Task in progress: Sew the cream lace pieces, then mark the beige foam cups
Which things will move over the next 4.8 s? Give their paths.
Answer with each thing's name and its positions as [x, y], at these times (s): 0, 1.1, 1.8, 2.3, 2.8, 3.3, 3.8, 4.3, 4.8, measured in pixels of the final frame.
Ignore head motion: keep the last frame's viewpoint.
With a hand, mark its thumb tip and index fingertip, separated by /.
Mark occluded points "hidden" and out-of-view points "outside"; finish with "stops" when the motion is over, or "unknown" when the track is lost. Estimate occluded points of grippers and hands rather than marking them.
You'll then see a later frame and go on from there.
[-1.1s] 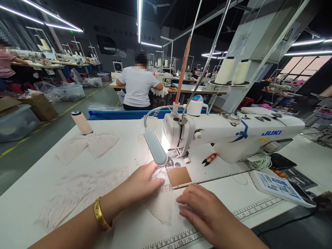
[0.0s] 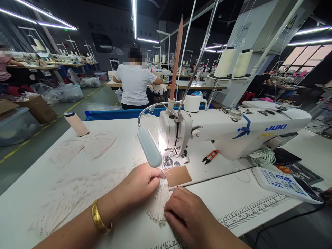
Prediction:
cream lace piece: [158, 199] [158, 200] [158, 201] [155, 201] [155, 202] [155, 202] [163, 201] [164, 190] [163, 190]
left hand: [155, 179]/[166, 182] [163, 179]/[168, 185] [161, 176]/[159, 170] [151, 174]/[149, 174] [147, 176]/[151, 172] [148, 177]/[154, 184] [157, 183]/[158, 189] [161, 179]/[161, 178] [160, 180]/[162, 178]
right hand: [170, 210]/[170, 220] [172, 211]/[170, 217] [172, 211]/[170, 215] [171, 186]/[165, 193] [170, 187]/[164, 193] [171, 187]/[166, 194] [173, 185]/[174, 195] [172, 180]/[168, 184] [172, 181]/[166, 182]

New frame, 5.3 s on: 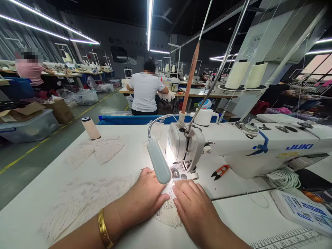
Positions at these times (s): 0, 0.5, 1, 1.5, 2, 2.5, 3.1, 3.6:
cream lace piece: [168, 205] [168, 206] [171, 201] [170, 198] [170, 196] [170, 194] [171, 189] [170, 187]
left hand: [166, 194]/[169, 190] [165, 195]/[169, 191] [166, 192]/[167, 201] [163, 191]/[162, 199] [167, 191]/[166, 202] [168, 187]/[165, 202] [160, 194]/[162, 205] [160, 194]/[161, 205]
right hand: [180, 195]/[172, 195] [179, 195]/[171, 195] [179, 196]/[174, 198] [180, 201]/[174, 207] [180, 200]/[177, 211] [180, 197]/[176, 203] [182, 200]/[178, 210] [182, 198]/[174, 203]

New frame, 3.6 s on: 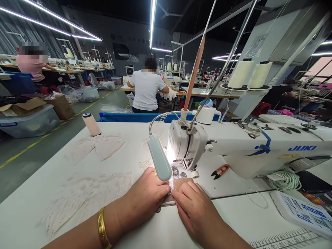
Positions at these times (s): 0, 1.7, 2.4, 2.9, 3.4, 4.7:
cream lace piece: [170, 185] [151, 163] [154, 167] [149, 163] stops
cream lace piece: hidden hidden hidden [104, 210] [95, 211] outside
right hand: [182, 196]/[173, 201] [180, 188]/[171, 185] [182, 186]/[177, 176] [181, 192]/[174, 185] [169, 208]/[161, 208] outside/[158, 248]

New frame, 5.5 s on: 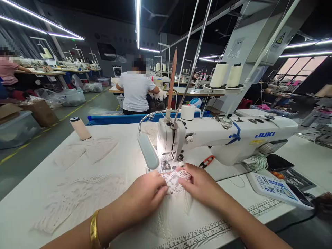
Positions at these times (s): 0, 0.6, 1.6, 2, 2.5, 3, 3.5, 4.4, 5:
cream lace piece: [173, 195] [160, 200] [158, 204] [159, 204] [160, 205] [163, 205] [162, 195] [164, 189] [164, 188]
left hand: [167, 188]/[162, 199] [159, 182]/[160, 174] [156, 179]/[159, 176] [151, 179]/[156, 176] [153, 180]/[155, 189] [158, 185]/[156, 191] [159, 179]/[162, 176] [159, 185]/[160, 194] [158, 185]/[158, 194]
right hand: [181, 180]/[176, 174] [179, 212]/[169, 216] [178, 221]/[168, 222] [173, 184]/[161, 185] [174, 184]/[164, 184] [180, 194]/[167, 195] [179, 190]/[164, 188] [178, 189]/[166, 189] [175, 192]/[168, 199]

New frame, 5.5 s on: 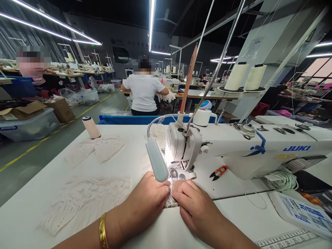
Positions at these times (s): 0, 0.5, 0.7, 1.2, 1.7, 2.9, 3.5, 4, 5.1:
cream lace piece: [170, 192] [169, 187] [170, 186] [169, 184] [169, 184] hidden [146, 169] stops
right hand: [185, 201]/[173, 204] [186, 201]/[175, 205] [185, 201]/[175, 205] [186, 200]/[178, 206] [185, 200]/[175, 203] [182, 183]/[175, 176] [179, 195]/[172, 188] [158, 216]/[149, 222] [107, 216]/[109, 205]

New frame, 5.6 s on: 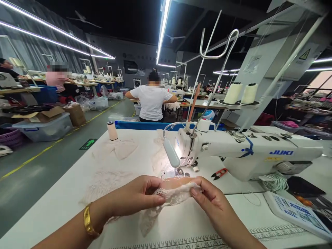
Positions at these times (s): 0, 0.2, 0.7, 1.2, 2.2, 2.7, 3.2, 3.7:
cream lace piece: [166, 201] [190, 218] [183, 190] [184, 188] [175, 197] [170, 198] [172, 198] [174, 197]
left hand: [170, 202]/[159, 204] [183, 209]/[170, 211] [169, 180]/[176, 177] [168, 183]/[170, 188] [175, 184]/[176, 177] [166, 182]/[175, 185] [171, 182]/[174, 185] [171, 179]/[176, 186]
right hand: [192, 187]/[188, 196] [211, 190]/[208, 197] [199, 183]/[194, 170] [203, 182]/[198, 172] [195, 206]/[188, 201] [180, 213]/[180, 220] [185, 209]/[184, 216] [186, 208]/[185, 216]

